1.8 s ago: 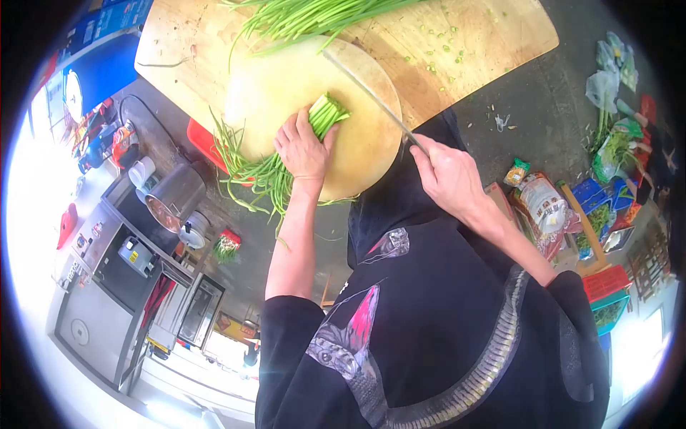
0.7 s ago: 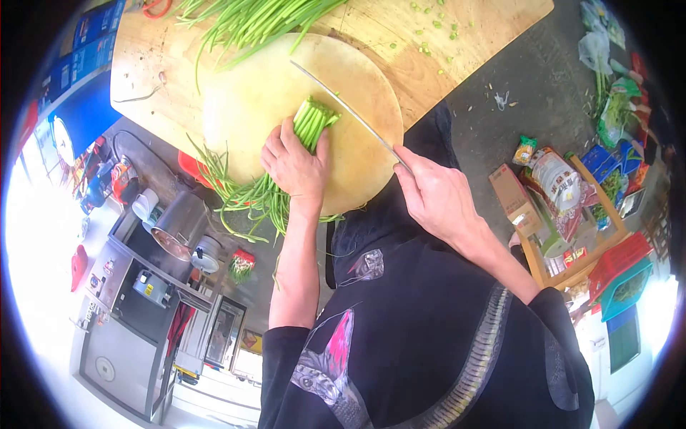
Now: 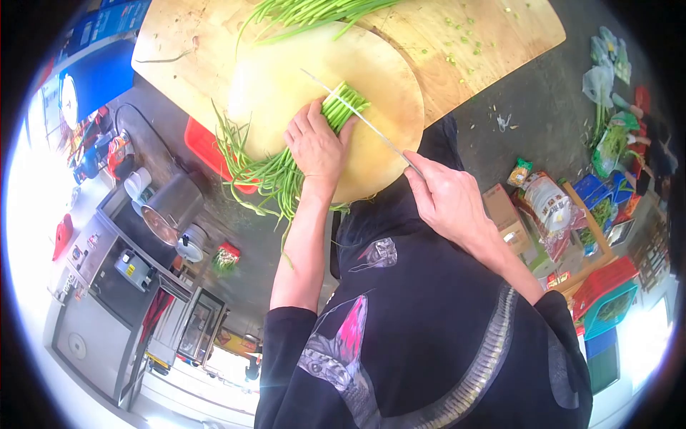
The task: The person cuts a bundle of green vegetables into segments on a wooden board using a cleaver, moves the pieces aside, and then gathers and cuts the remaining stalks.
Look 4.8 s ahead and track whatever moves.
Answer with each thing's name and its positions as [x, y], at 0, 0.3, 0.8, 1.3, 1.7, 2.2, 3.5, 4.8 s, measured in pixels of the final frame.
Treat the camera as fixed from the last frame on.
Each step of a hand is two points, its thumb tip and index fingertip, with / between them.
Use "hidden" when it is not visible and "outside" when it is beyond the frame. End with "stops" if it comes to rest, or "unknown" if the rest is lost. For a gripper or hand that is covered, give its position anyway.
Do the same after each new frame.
steel cleaver: [361, 118] [371, 108] [376, 111] [378, 106] [378, 106] [378, 107] [378, 109] [319, 140]
bundle of long green stalks: [297, 153] [300, 152] [297, 159] [297, 161] [293, 159] [287, 165] [288, 161] [294, 156]
left hand: [354, 119]/[317, 100] [354, 117]/[319, 99] [353, 118]/[316, 99] [354, 120]/[314, 98] [352, 128]/[315, 96] [344, 137]/[311, 103] [340, 138]/[304, 114] [334, 136]/[305, 115]
right hand: [410, 174]/[409, 155] [416, 172]/[412, 138] [415, 175]/[402, 147] [413, 164]/[398, 142] [414, 164]/[398, 142] [414, 163]/[398, 143] [407, 167]/[397, 144] [366, 197]/[364, 168]

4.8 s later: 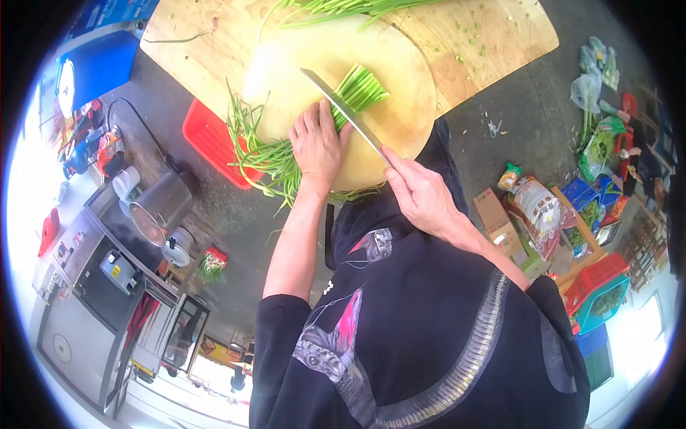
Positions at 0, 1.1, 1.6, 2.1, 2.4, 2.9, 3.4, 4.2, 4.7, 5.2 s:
steel cleaver: [347, 115] [430, 74] [457, 55] [450, 51] [450, 51] [450, 51] [450, 51] [450, 51] [445, 44] [450, 83]
bundle of long green stalks: [308, 139] [317, 134] [321, 132] [317, 134] [315, 134] [315, 135] [315, 135] [314, 137] [310, 141] [309, 142]
right hand: [388, 174]/[385, 148] [451, 132]/[455, 105] [463, 92]/[467, 72] [444, 89]/[448, 76] [382, 104]/[385, 93] [383, 96]/[385, 91] [430, 90]/[428, 81] [391, 100]/[385, 85] [454, 87]/[472, 65] [469, 154]/[474, 130]

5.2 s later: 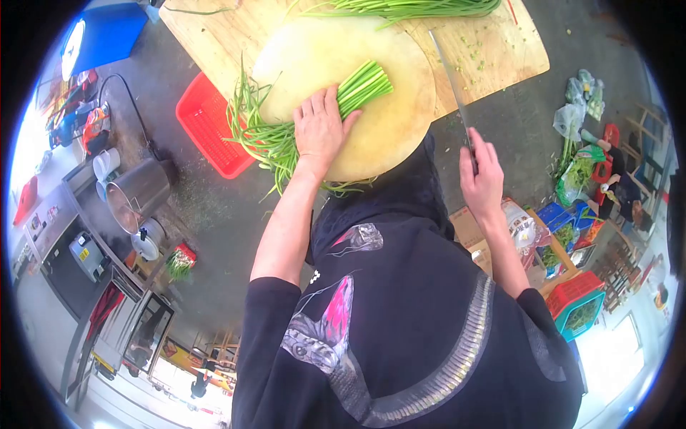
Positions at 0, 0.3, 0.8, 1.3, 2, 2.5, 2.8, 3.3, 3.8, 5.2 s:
steel cleaver: [453, 86] [372, 100] [363, 101] [363, 103] [361, 105] [361, 100] [359, 100] [354, 93] [348, 88] [478, 68]
right hand: [465, 150]/[470, 130] [404, 159]/[403, 140] [396, 158]/[394, 141] [396, 160]/[396, 143] [396, 158]/[397, 142] [394, 154]/[397, 147] [392, 149]/[398, 154] [385, 140]/[395, 148] [378, 132]/[390, 140] [483, 107]/[496, 95]

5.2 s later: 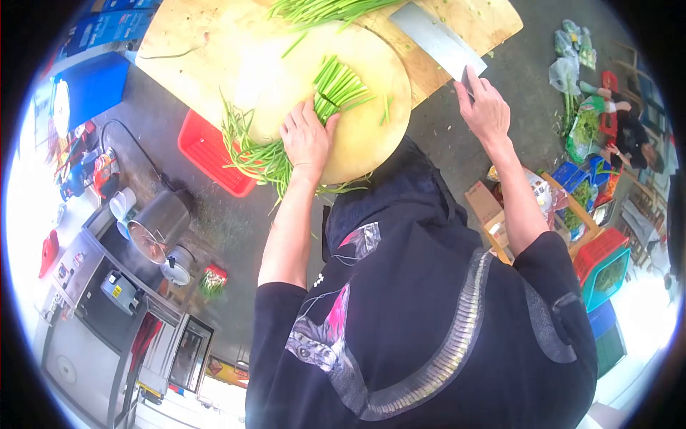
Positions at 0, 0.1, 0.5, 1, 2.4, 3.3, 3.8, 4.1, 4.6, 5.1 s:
steel cleaver: [442, 45] [442, 42] [431, 30] [431, 33] [409, 42] stops
bundle of long green stalks: [289, 144] [290, 143] [292, 143] [291, 143] [285, 147] [284, 148] [284, 151] [285, 152] [281, 155] [279, 154]
left hand: [336, 115]/[308, 96] [336, 115]/[307, 96] [335, 118]/[307, 99] [335, 116]/[307, 96] [329, 117]/[309, 96] [338, 119]/[293, 95] [336, 118]/[286, 97] [334, 122]/[290, 98] [311, 150]/[284, 126] [313, 145]/[288, 123]
right hand: [458, 83]/[468, 68] [456, 81]/[468, 65] [438, 63]/[449, 47] [433, 65]/[446, 48] [335, 122]/[335, 116] [326, 114]/[292, 97] [334, 112]/[298, 104] [337, 111]/[303, 104] stops

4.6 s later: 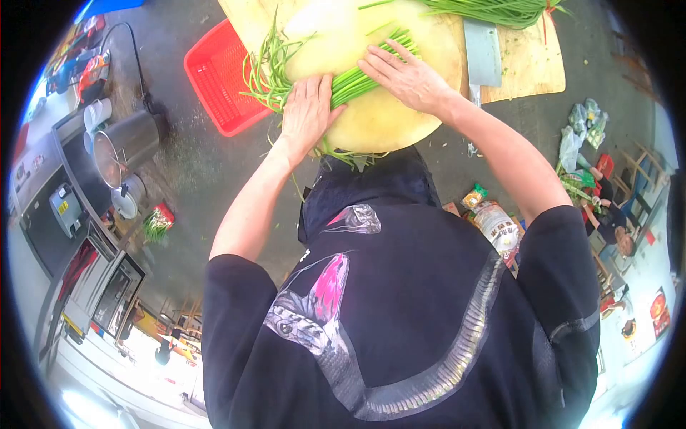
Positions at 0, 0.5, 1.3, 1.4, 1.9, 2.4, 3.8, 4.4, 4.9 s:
steel cleaver: [482, 56] [482, 56] [482, 56] [482, 56] [483, 57] [492, 83] [358, 95] stops
right hand: [389, 79]/[360, 59] [390, 81]/[361, 60] [383, 86]/[363, 54] [389, 84]/[383, 47] [470, 95]/[491, 87] [481, 142]/[501, 127] [381, 151]/[384, 141] [381, 150]/[384, 141] [382, 148]/[390, 147]

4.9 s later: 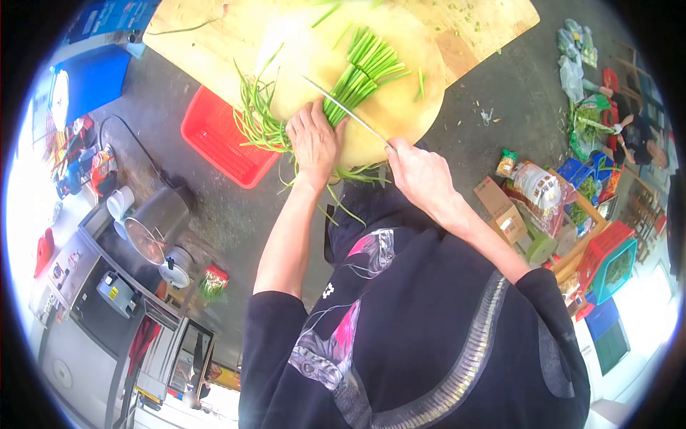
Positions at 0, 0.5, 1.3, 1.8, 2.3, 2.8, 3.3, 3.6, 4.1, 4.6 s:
steel cleaver: [349, 113] [347, 110] [350, 110] [344, 105] [332, 95] [318, 79] [332, 82] [408, 62] [485, 26] [462, 14]
pile of cut green stalk segments: [375, 57] [375, 57] [375, 57] [375, 57] [375, 57] [363, 63] [369, 58] [360, 61] stops
right hand: [390, 154]/[398, 150] [389, 154]/[394, 150] [391, 152]/[396, 149] [386, 146]/[394, 146] [374, 132]/[383, 132] [355, 110]/[367, 113] [366, 109]/[374, 114] [446, 115]/[445, 104] [484, 66]/[498, 52] [446, 47]/[464, 38]

